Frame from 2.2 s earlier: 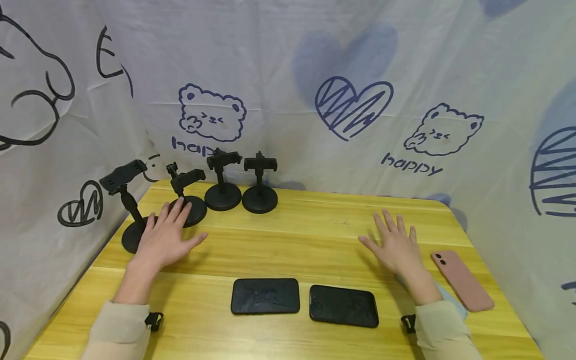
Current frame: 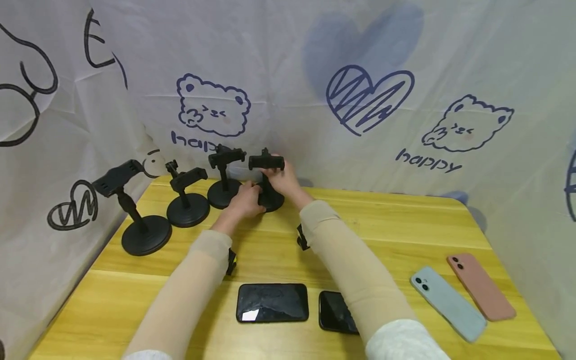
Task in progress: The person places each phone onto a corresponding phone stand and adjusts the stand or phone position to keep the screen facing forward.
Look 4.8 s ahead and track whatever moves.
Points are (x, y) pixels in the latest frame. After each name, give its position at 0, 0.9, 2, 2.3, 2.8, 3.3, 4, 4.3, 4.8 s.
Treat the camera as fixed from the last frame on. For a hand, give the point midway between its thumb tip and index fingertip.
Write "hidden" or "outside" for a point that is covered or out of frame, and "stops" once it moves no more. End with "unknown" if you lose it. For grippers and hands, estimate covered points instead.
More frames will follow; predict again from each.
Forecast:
black phone stand with round base: (267, 182) (314, 184) (381, 190) (389, 191) stops
left hand: (264, 199) (305, 203) (365, 213) (373, 216) (374, 217) (373, 212) (363, 233) (359, 259) (349, 300)

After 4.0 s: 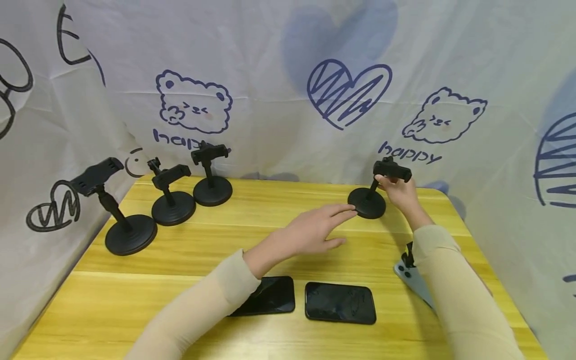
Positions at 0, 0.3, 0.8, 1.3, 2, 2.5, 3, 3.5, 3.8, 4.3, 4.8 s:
black smartphone: (340, 303) (340, 303) (340, 303) (342, 305) (342, 306) (345, 309) (342, 292) (341, 251) (337, 233) (318, 207) (314, 204)
left hand: (347, 225) (342, 250) (334, 290) (331, 301) (328, 302) (330, 305) (329, 289) (325, 250) (320, 234) (302, 211) (299, 208)
right hand: (371, 177) (373, 179) (371, 178) (371, 178) (371, 179) (371, 179) (371, 178) (377, 179) (374, 183) (349, 189) (327, 196)

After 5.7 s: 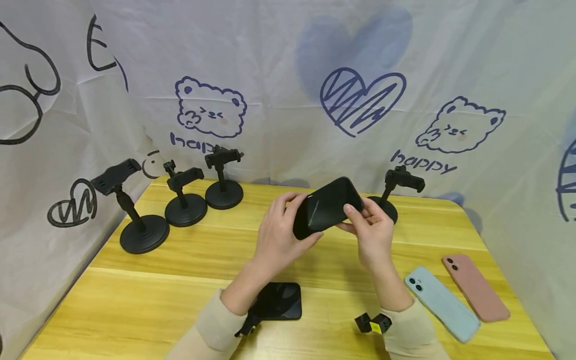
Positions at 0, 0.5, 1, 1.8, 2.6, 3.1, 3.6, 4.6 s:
black smartphone: (328, 208) (330, 200) (329, 199) (324, 212) (318, 222) (315, 206) (321, 195) (319, 209)
left hand: (311, 212) (305, 206) (309, 209) (297, 221) (297, 222) (300, 208) (309, 214) (301, 213)
right hand: (341, 200) (351, 197) (350, 197) (344, 199) (332, 220) (330, 212) (330, 207) (325, 209)

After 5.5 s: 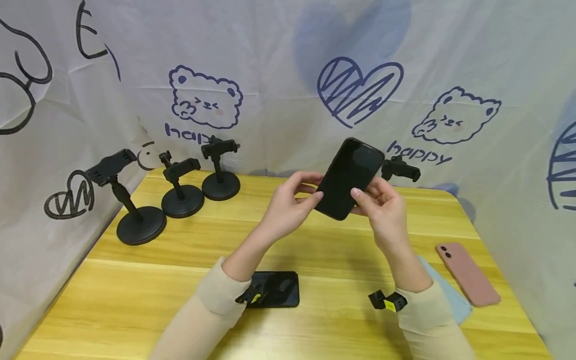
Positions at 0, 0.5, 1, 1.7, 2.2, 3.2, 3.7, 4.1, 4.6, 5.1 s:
black smartphone: (349, 179) (397, 149) (425, 129) (424, 132) (420, 137) (422, 143) (422, 143) (421, 145) (416, 144) (411, 147)
left hand: (319, 186) (347, 173) (376, 163) (384, 164) (383, 162) (383, 166) (381, 166) (380, 165) stops
right hand: (347, 185) (392, 157) (418, 137) (418, 138) (414, 140) (414, 150) (414, 151) (413, 152) (411, 152) (407, 156)

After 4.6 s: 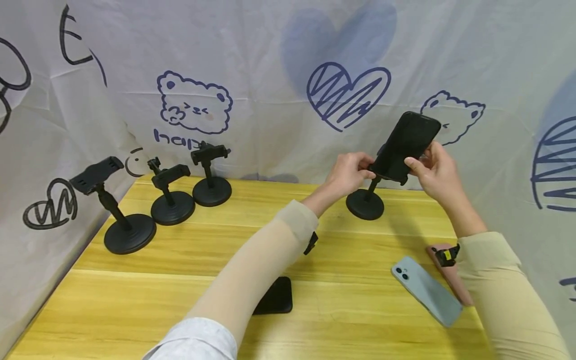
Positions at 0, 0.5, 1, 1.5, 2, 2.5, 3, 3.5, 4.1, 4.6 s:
black smartphone: (405, 147) (400, 150) (398, 150) (399, 151) (399, 153) (395, 154) (394, 157) (391, 161) (386, 173) (384, 172)
right hand: (400, 155) (396, 159) (399, 139) (400, 140) (400, 141) (394, 143) (395, 147) (392, 153) (385, 164) (389, 160)

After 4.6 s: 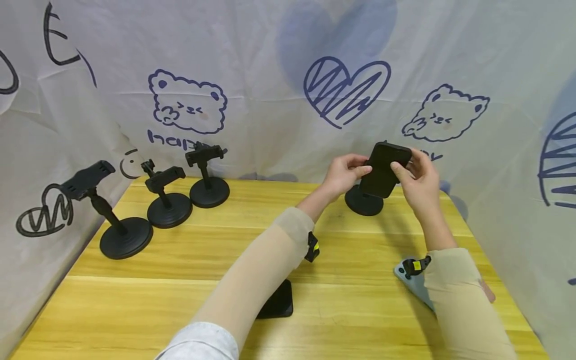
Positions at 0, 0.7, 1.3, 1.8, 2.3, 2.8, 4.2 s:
black phone stand with round base: (205, 176) (205, 176) (205, 176) (205, 176) (205, 176) (205, 176) (278, 183)
left hand: (365, 164) (364, 165) (344, 159) (273, 165) (211, 174) (204, 168) (278, 173)
right hand: (390, 157) (392, 174) stops

